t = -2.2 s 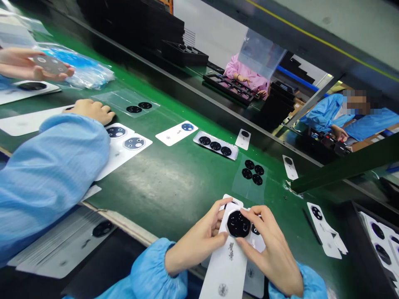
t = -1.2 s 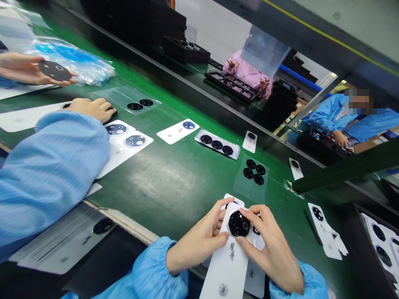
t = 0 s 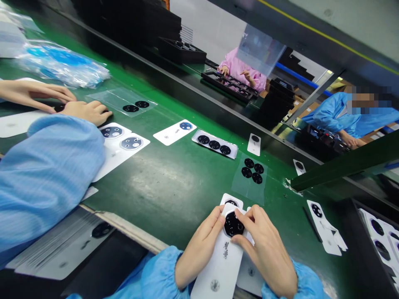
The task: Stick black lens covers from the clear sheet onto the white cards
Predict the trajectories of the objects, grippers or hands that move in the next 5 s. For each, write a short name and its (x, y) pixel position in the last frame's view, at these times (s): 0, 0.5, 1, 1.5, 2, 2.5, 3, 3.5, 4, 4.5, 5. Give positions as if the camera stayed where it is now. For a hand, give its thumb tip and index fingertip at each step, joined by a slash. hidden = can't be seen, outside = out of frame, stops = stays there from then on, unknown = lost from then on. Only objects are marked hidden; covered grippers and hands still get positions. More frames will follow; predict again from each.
white card with camera ring: (222, 255) (218, 255) (216, 256) (214, 258) (213, 260) (217, 260) (219, 264) (222, 271) (221, 256) (241, 132) (217, 120)
round black lens cover: (234, 224) (231, 223) (226, 221) (226, 225) (226, 226) (231, 226) (235, 230) (237, 237) (227, 222) (240, 121) (217, 114)
white card with camera ring: (232, 200) (232, 200) (232, 200) (232, 200) (232, 200) (232, 200) (232, 200) (232, 200) (226, 218) (219, 238) (218, 233)
left hand: (227, 214)/(233, 208) (228, 214)/(233, 209) (226, 213)/(230, 211) (225, 214)/(230, 212) (226, 215)/(230, 214) (228, 214)/(232, 214) (239, 237)/(235, 213) (237, 232)/(236, 220) (229, 202)/(217, 211) (226, 223)/(233, 191) (218, 225)/(235, 186)
right hand: (239, 234)/(234, 214) (235, 228)/(234, 210) (240, 238)/(238, 215) (247, 244)/(240, 222) (252, 236)/(245, 216) (244, 224)/(244, 234) (248, 228)/(247, 242) (245, 223)/(247, 235) (236, 228)/(238, 232) (252, 139)/(252, 139) (231, 127)/(231, 127)

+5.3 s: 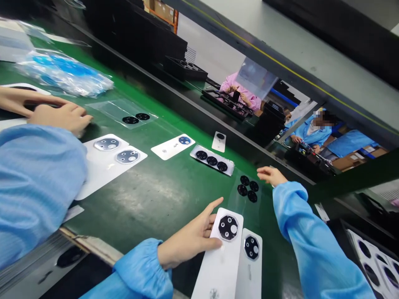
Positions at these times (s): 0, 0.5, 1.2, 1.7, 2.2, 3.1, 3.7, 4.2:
white card with camera ring: (219, 262) (224, 276) (219, 265) (221, 253) (221, 248) (209, 231) (183, 224) (183, 225)
left hand: (222, 247)/(222, 200) (229, 261)/(228, 211) (221, 249)/(219, 209) (219, 238)/(210, 207) (218, 234)/(208, 205) (205, 217)/(194, 193) (194, 205)/(202, 181) (195, 205)/(201, 182)
right hand: (257, 171)/(256, 171) (251, 192)/(251, 190) (251, 202)/(253, 193) stops

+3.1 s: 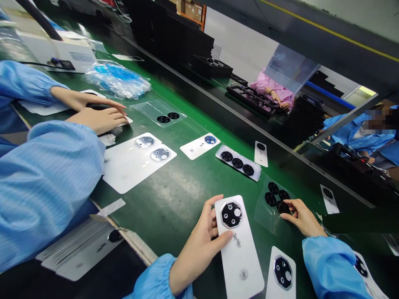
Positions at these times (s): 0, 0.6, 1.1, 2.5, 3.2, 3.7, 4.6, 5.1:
white card with camera ring: (238, 246) (212, 235) (211, 235) (216, 236) (250, 267) stops
round black lens cover: (283, 208) (281, 207) (280, 206) (283, 208) (269, 237) stops
left hand: (235, 230)/(221, 198) (224, 216)/(230, 186) (224, 215)/(229, 186) (227, 219)/(230, 189) (254, 239)/(255, 212) (256, 239)/(256, 212) (255, 238)/(255, 212) (254, 234)/(254, 212)
right hand: (282, 212)/(283, 203) (282, 213)/(283, 203) (282, 211)/(283, 203) (285, 211)/(286, 203) (266, 246)/(264, 225) (265, 246)/(264, 225) (264, 245)/(261, 226) (264, 245)/(260, 229)

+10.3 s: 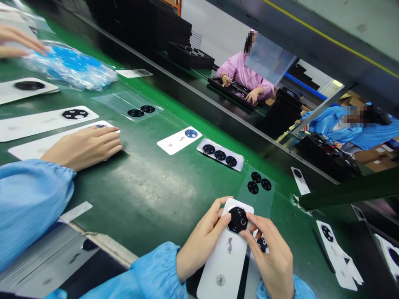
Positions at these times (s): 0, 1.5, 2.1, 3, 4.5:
round black lens cover: (237, 219) (235, 221) (232, 220) (238, 223) (246, 223)
left hand: (233, 213)/(233, 202) (232, 210)/(233, 206) (228, 210)/(231, 207) (244, 236)/(235, 202) (247, 229)/(243, 221)
right hand: (247, 231)/(248, 216) (246, 233)/(245, 220) (244, 233)/(242, 218) (254, 218)/(250, 229) (254, 215)/(252, 222)

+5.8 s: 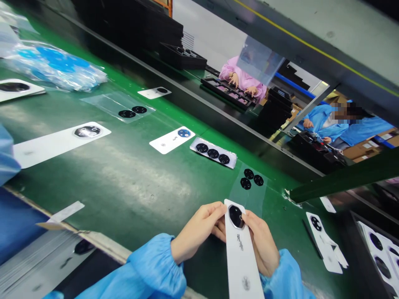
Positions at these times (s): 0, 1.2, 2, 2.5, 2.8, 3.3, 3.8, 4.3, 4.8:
white card with camera ring: (241, 251) (232, 247) (230, 249) (227, 250) (227, 250) (228, 251) (227, 248) (225, 237) (218, 211)
round black lens cover: (236, 217) (237, 215) (236, 216) (234, 217) (234, 217) (234, 217) (234, 216) (234, 206) (224, 186)
left hand: (233, 204)/(230, 220) (237, 215)/(228, 219) (233, 207)/(225, 220) (233, 207)/(226, 219) (233, 208)/(226, 219) (232, 207)/(223, 220) (232, 206)/(224, 218) (230, 196)/(222, 209) (221, 176)/(214, 189)
right hand: (242, 213)/(239, 219) (246, 210)/(247, 200) (246, 214)/(249, 204) (244, 214)/(247, 205) (244, 214)/(246, 205) (243, 213)/(245, 205) (244, 213)/(247, 203) (243, 204)/(247, 196) (233, 181)/(235, 177)

